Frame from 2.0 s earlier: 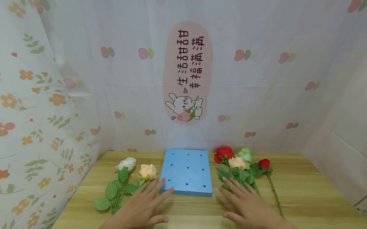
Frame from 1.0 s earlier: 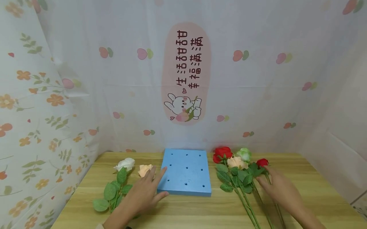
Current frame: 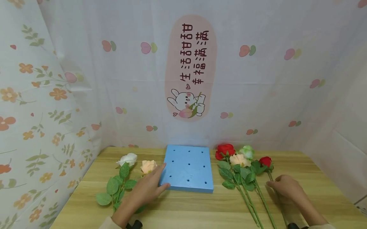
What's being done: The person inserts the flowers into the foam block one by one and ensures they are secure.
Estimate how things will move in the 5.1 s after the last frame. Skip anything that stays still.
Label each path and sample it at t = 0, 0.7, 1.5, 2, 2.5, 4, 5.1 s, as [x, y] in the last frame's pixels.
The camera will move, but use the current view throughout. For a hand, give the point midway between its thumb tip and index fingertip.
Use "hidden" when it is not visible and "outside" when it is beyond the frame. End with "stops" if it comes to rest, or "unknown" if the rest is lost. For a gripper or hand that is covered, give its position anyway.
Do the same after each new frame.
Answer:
red rose with bare stem: [265, 163] [264, 162] [274, 139] [271, 120] [267, 108] [221, 97] [216, 98]
right hand: [275, 187] [273, 189] [274, 164] [266, 147] [253, 137] [214, 116] [211, 117]

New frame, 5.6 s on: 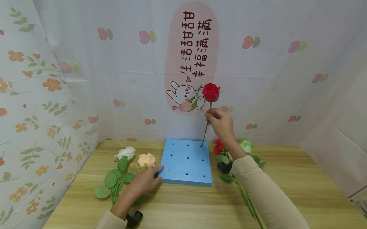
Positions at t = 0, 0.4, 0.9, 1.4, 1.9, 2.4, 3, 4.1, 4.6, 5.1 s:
red rose with bare stem: [211, 94] [208, 93] [213, 91] [215, 93] [219, 93] [235, 97] [246, 101] stops
right hand: [208, 113] [206, 113] [209, 112] [208, 114] [209, 113] [214, 116] [221, 119] [239, 154] [243, 170] [243, 172]

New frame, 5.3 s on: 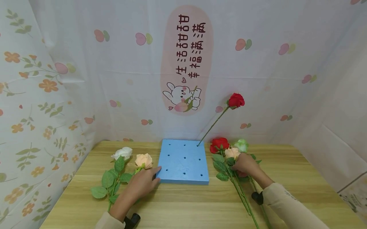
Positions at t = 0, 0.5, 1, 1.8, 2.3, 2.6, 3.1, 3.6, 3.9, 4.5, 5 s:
peach rose: [232, 154] [233, 153] [243, 144] [234, 110] [219, 96] [210, 93] [202, 93] [198, 95] [198, 96] [198, 99] [195, 96]
right hand: [237, 171] [242, 169] [249, 162] [233, 128] [216, 114] [207, 109] [197, 107] [194, 111] [193, 112] [194, 115] [192, 111]

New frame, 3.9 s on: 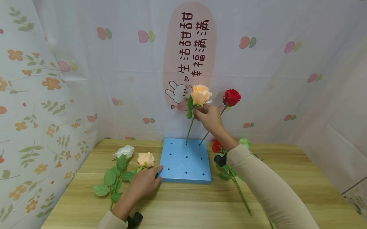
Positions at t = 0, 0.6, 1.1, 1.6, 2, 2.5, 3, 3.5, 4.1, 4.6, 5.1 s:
peach rose: [201, 95] [201, 98] [198, 95] [200, 95] [208, 99] [215, 100] stops
right hand: [196, 111] [196, 114] [194, 110] [193, 114] [197, 119] [204, 121] [224, 124] [241, 139] [251, 157] [252, 168] [254, 170]

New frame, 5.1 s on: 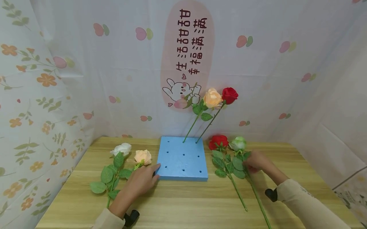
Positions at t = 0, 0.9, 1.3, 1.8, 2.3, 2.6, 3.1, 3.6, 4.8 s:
light green rose: [238, 144] [243, 142] [259, 124] [269, 117] [284, 106] [265, 94] [230, 81] [198, 80] [185, 84]
right hand: [249, 168] [254, 168] [258, 150] unknown

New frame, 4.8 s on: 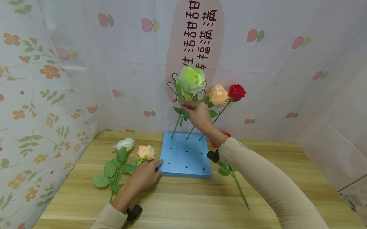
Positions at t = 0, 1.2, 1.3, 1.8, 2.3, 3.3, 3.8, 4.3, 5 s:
light green rose: [192, 80] [190, 76] [186, 77] [167, 92] stops
peach rose: [146, 153] [146, 153] [146, 153] [146, 153] [146, 153] [146, 153] [147, 153] [147, 153] [147, 138]
left hand: [164, 167] [164, 168] [164, 168] [163, 167] [160, 167] [142, 159] [139, 175] [135, 173] [140, 161]
right hand: [182, 106] [192, 103] [193, 104] [200, 105] [213, 108] [226, 147] [218, 159] [210, 165] [210, 165]

